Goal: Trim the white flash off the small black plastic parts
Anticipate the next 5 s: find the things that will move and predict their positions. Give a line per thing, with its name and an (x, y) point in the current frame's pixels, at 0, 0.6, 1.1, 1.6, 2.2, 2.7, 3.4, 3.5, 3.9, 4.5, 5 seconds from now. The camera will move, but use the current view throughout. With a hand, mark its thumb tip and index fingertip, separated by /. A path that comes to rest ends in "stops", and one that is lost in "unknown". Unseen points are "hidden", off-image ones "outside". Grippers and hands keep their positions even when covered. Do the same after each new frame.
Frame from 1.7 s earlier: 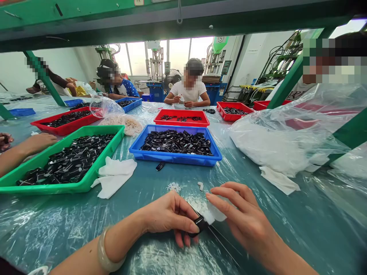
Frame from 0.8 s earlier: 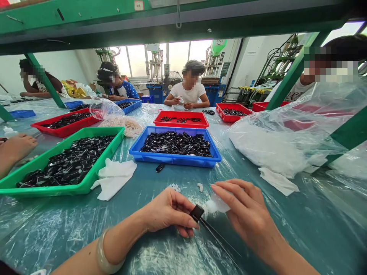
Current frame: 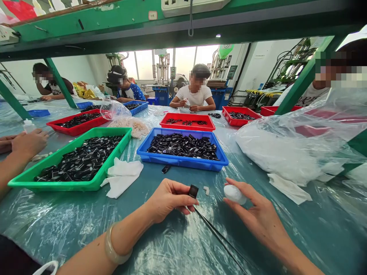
small black plastic part: (193, 192) (206, 220) (207, 223) (207, 224) (202, 222) (200, 204) (196, 193) (195, 193) (196, 196) (199, 206) (199, 208)
small translucent squeeze bottle: (234, 194) (224, 211) (225, 213) (225, 213) (238, 191) stops
left hand: (199, 202)/(199, 200) (209, 234)/(211, 232) (209, 237)/(210, 235) (209, 237)/(211, 236) (209, 235)/(211, 224) (210, 218)/(207, 213) (206, 202)/(203, 200) (205, 202)/(203, 200) (206, 204)/(203, 202) (205, 214)/(207, 207) (205, 216)/(207, 208)
right hand: (229, 195)/(224, 181) (240, 202)/(218, 194) (236, 204)/(218, 201) (236, 205)/(216, 201) (230, 192)/(229, 182) (231, 187)/(235, 177) (210, 205)/(201, 195) (210, 205)/(200, 196) (215, 204)/(204, 199) (218, 205)/(210, 210) (219, 206)/(209, 210)

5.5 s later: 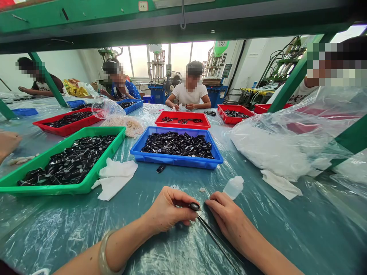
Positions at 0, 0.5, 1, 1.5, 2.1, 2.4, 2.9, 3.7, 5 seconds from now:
small black plastic part: (194, 206) (194, 200) (194, 201) (194, 202) (197, 208) (198, 214) (199, 216) (197, 207) (200, 213)
left hand: (201, 216)/(201, 209) (200, 211)/(202, 207) (191, 191)/(200, 205) (192, 191)/(202, 203) (202, 215)/(204, 212) (203, 223)/(207, 213) (203, 225)/(207, 216) (203, 217)/(206, 214) (207, 222)/(207, 221)
right hand: (214, 204)/(206, 209) (215, 204)/(206, 208) (213, 203)/(206, 209) (214, 204)/(207, 210) (213, 204)/(206, 210) (213, 204)/(206, 210) (215, 204)/(208, 210) (213, 200)/(204, 201) (210, 209)/(207, 208)

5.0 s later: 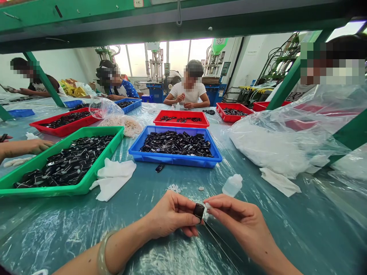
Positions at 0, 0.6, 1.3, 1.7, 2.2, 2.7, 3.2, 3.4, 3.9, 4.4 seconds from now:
small black plastic part: (199, 212) (201, 216) (200, 218) (199, 218) (199, 216) (198, 218) (198, 218) (198, 215) (177, 181) (182, 188)
left hand: (206, 221)/(206, 219) (206, 226)/(208, 224) (205, 228)/(208, 227) (204, 227)/(208, 229) (203, 226)/(208, 230) (203, 228)/(205, 232) (203, 226)/(205, 233) (201, 221)/(203, 226) (179, 175)/(182, 186) (181, 178)/(185, 192)
right hand: (209, 208)/(206, 207) (209, 210)/(206, 213) (207, 214)/(200, 214) (208, 215)/(196, 215) (209, 214)/(196, 215) (207, 213)/(199, 220) (206, 214)/(196, 220) (206, 216)/(193, 212) (188, 209)/(181, 215) (179, 204)/(172, 206)

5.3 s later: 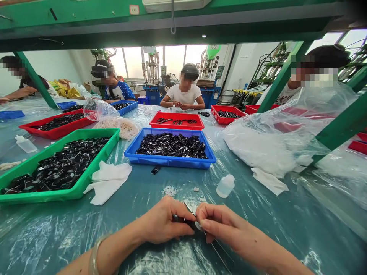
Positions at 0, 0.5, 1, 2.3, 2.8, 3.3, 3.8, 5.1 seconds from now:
small black plastic part: (192, 224) (191, 225) (190, 219) (186, 209) (93, 150) hidden hidden hidden
small black plastic part: (155, 170) (155, 170) (155, 170) (155, 170) (155, 170) (156, 171) (158, 174) (187, 204)
small white wiping wad: (198, 225) (196, 223) (194, 218) hidden hidden hidden hidden hidden
left hand: (196, 231)/(199, 235) (193, 232)/(194, 238) (192, 224)/(193, 234) (189, 201)/(189, 214) (90, 143)/(93, 146) (156, 171)/(160, 167) (158, 177)/(161, 167) (188, 204)/(188, 193)
right hand: (198, 219)/(206, 230) (194, 219)/(195, 224) (193, 212)/(194, 215) (202, 196)/(193, 201) (199, 201)/(192, 203) (198, 202)/(194, 200) (224, 192)/(222, 182) (215, 192)/(213, 181)

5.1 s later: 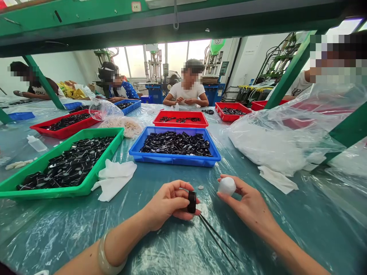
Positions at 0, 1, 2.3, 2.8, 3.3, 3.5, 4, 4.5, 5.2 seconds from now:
small black plastic part: (192, 202) (194, 209) (201, 230) (200, 225) (202, 223) (200, 223) (200, 220) (203, 219) (207, 227)
metal tweezers: (218, 238) (212, 221) (269, 244) (231, 239) (256, 244) (274, 226) (254, 210) (248, 193) (233, 195)
left hand: (193, 202)/(193, 191) (197, 217)/(194, 207) (201, 238)/(202, 225) (201, 233)/(202, 223) (202, 232)/(202, 225) (201, 228)/(200, 222) (203, 230)/(202, 220) (207, 231)/(204, 221) (208, 238)/(205, 225)
right hand: (220, 190)/(219, 179) (218, 224)/(223, 236) (227, 235)/(224, 239) (216, 253)/(217, 240) (234, 236)/(235, 239) (237, 220)/(243, 219) (225, 211)/(221, 208) (230, 194)/(231, 193) (220, 198)/(220, 197)

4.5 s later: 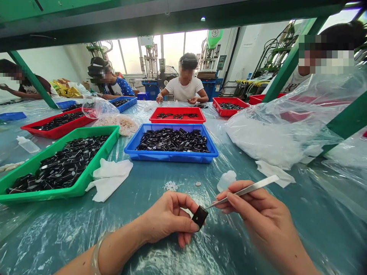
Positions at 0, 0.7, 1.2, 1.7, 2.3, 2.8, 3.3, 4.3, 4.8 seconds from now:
small black plastic part: (200, 217) (203, 224) (205, 225) (205, 223) (205, 221) (204, 219) (203, 215) (201, 222) (200, 214)
metal tweezers: (244, 191) (228, 193) (228, 193) (227, 192) (227, 191) (227, 190) (229, 188) (252, 180) (209, 212)
left hand: (203, 229)/(200, 218) (205, 236)/(201, 222) (203, 238)/(201, 221) (202, 234)/(202, 220) (203, 232)/(199, 217) (202, 226)/(197, 213) (202, 226)/(198, 213) (207, 216)/(201, 223) (206, 222)/(202, 215)
right hand: (227, 191)/(228, 189) (216, 195)/(216, 194) (216, 196)/(217, 195) (215, 194)/(216, 194) (215, 192)/(216, 193) (214, 191)/(215, 192) (219, 187)/(218, 187) (234, 187)/(231, 186) (213, 213)/(202, 204)

